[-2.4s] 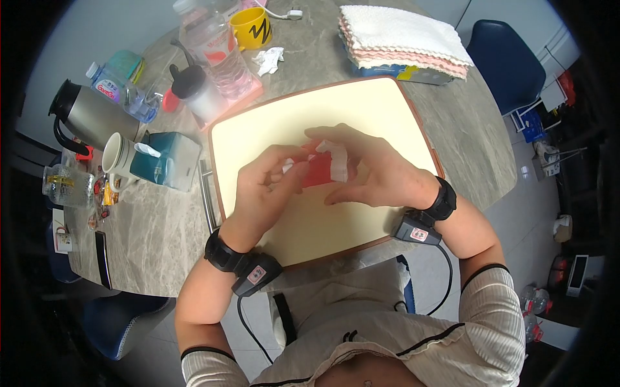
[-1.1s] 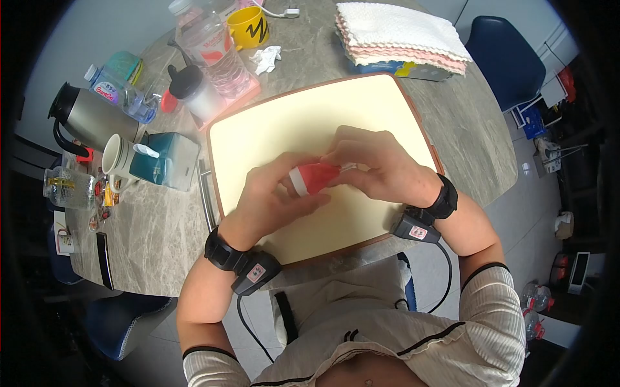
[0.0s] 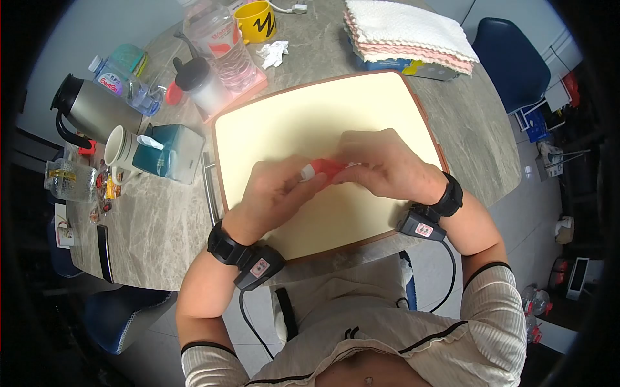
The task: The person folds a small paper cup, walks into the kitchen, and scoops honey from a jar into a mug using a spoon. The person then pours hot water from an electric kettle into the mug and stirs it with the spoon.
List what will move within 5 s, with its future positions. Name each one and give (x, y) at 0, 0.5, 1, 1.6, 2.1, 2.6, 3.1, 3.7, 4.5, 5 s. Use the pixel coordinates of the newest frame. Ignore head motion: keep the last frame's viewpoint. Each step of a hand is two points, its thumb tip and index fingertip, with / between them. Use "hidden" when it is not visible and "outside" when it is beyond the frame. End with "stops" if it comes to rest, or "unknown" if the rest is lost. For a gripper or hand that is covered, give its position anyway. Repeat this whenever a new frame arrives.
red and white paper cup: (327, 169) (325, 160) (321, 158) (323, 165) (323, 154) (325, 156) (327, 168) (323, 161) (325, 160) (328, 165)
left hand: (319, 181)/(318, 168) (321, 187)/(319, 137) (312, 173)/(311, 141) (314, 178)/(317, 149) (320, 187)/(312, 133) (319, 185)/(314, 141) (319, 185)/(322, 158) (316, 172)/(313, 144) (322, 184)/(313, 146) (325, 185)/(325, 161)
right hand: (338, 180)/(338, 166) (335, 171)/(333, 143) (333, 175)/(325, 143) (340, 166)/(334, 160) (338, 160)/(333, 136) (337, 169)/(330, 140) (342, 173)/(329, 156) (337, 178)/(321, 135) (336, 180)/(326, 141) (339, 175)/(326, 158)

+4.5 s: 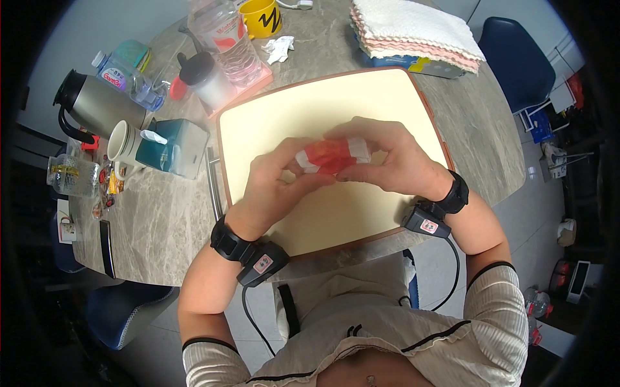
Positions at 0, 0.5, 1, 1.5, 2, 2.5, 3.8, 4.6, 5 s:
left hand: (328, 181)/(320, 142) (332, 181)/(331, 157) (323, 173)/(324, 150) (329, 181)/(326, 154) (330, 181)/(331, 163) (322, 176)/(320, 158) (326, 175)/(327, 152) (324, 175)/(318, 139) (327, 184)/(325, 152)
right hand: (342, 176)/(333, 137) (345, 171)/(333, 154) (344, 168)/(333, 141) (343, 163)/(336, 147) (346, 168)/(337, 152) (344, 171)/(333, 146) (351, 172)/(341, 154) (342, 171)/(332, 136) (343, 174)/(335, 151)

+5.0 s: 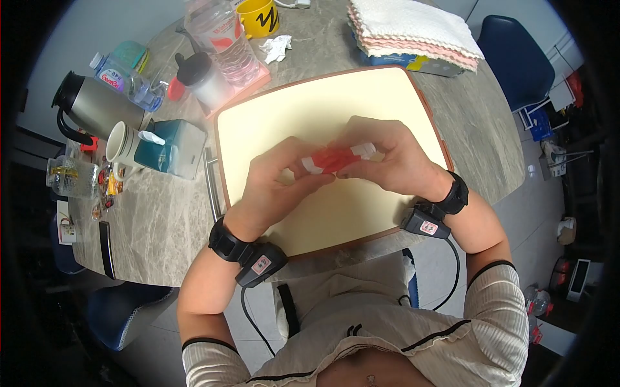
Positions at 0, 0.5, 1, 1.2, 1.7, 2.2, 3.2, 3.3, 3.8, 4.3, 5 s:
red and white paper cup: (336, 158) (339, 158) (337, 150) (338, 150) (339, 152) (339, 163) (334, 156) (334, 157) (336, 162) (336, 172) (334, 168)
left hand: (324, 184)/(323, 152) (326, 177)/(326, 156) (326, 184)/(321, 136) (328, 186)/(324, 134) (325, 184)/(321, 146) (329, 182)/(332, 158) (328, 179)/(325, 147) (329, 180)/(326, 149) (333, 180)/(327, 160) (331, 192)/(329, 166) (330, 189)/(330, 157)
right hand: (341, 173)/(332, 150) (345, 173)/(336, 151) (342, 164)/(337, 135) (341, 160)/(335, 131) (341, 160)/(336, 142) (345, 168)/(341, 159) (338, 167)/(336, 143) (339, 167)/(337, 146) (338, 174)/(338, 157) (344, 178)/(340, 169) (339, 185)/(326, 148)

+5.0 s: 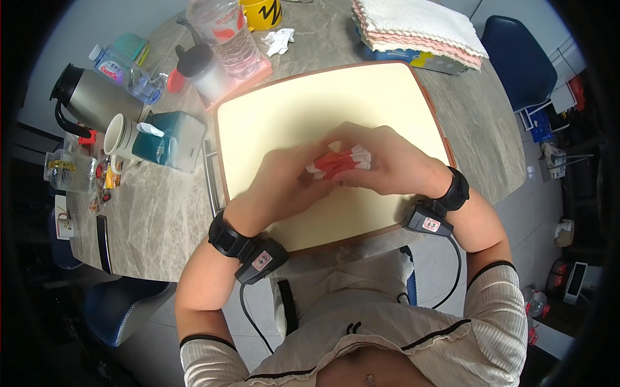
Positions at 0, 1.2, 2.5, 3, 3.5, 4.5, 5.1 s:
red and white paper cup: (337, 162) (336, 157) (228, 353) (144, 316) outside hidden hidden
left hand: (332, 183)/(332, 151) (335, 172)/(336, 151) (227, 365)/(236, 345) (145, 324)/(147, 313) outside unknown
right hand: (342, 179)/(329, 141) (341, 179)/(330, 140) (332, 183)/(321, 172) (303, 192)/(297, 189) (69, 324)/(74, 315) (66, 332)/(67, 332) unknown

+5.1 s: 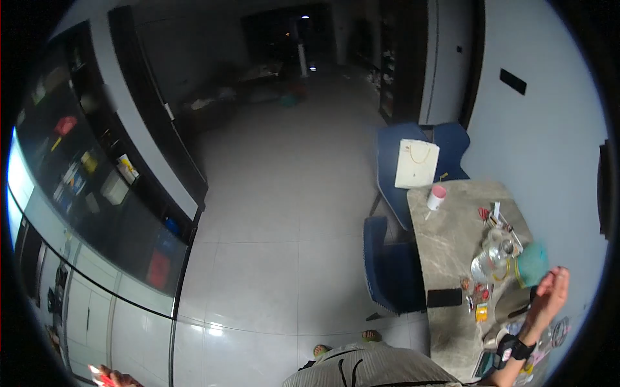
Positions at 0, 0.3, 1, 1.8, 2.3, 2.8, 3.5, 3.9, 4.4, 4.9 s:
red and white paper cup: (102, 377) hidden hidden hidden hidden hidden hidden (228, 364) (189, 356) (191, 322)

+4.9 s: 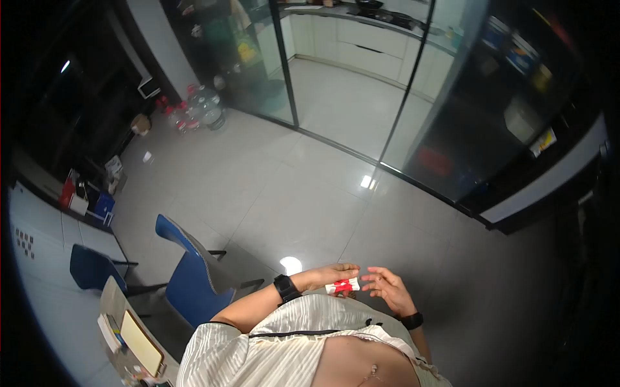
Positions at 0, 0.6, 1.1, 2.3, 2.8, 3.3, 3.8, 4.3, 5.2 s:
red and white paper cup: (343, 285) (307, 170) (348, 129) (323, 84) (312, 72) hidden hidden hidden hidden
left hand: (357, 268)/(360, 269) (299, 155)/(307, 167) (292, 123)/(297, 125) (261, 95)/(263, 98) (294, 142)/(293, 146) (305, 127)/(306, 130) (286, 116)/(289, 118) (277, 148)/(280, 150) (234, 133)/(237, 134)
right hand: (377, 277)/(369, 271) (312, 164)/(309, 165) (353, 130)/(352, 133) (324, 83)/(323, 86) (313, 72)/(316, 73) (297, 75)/(297, 75) (333, 76)/(335, 77) (290, 91)/(292, 93) (256, 84)/(257, 85)

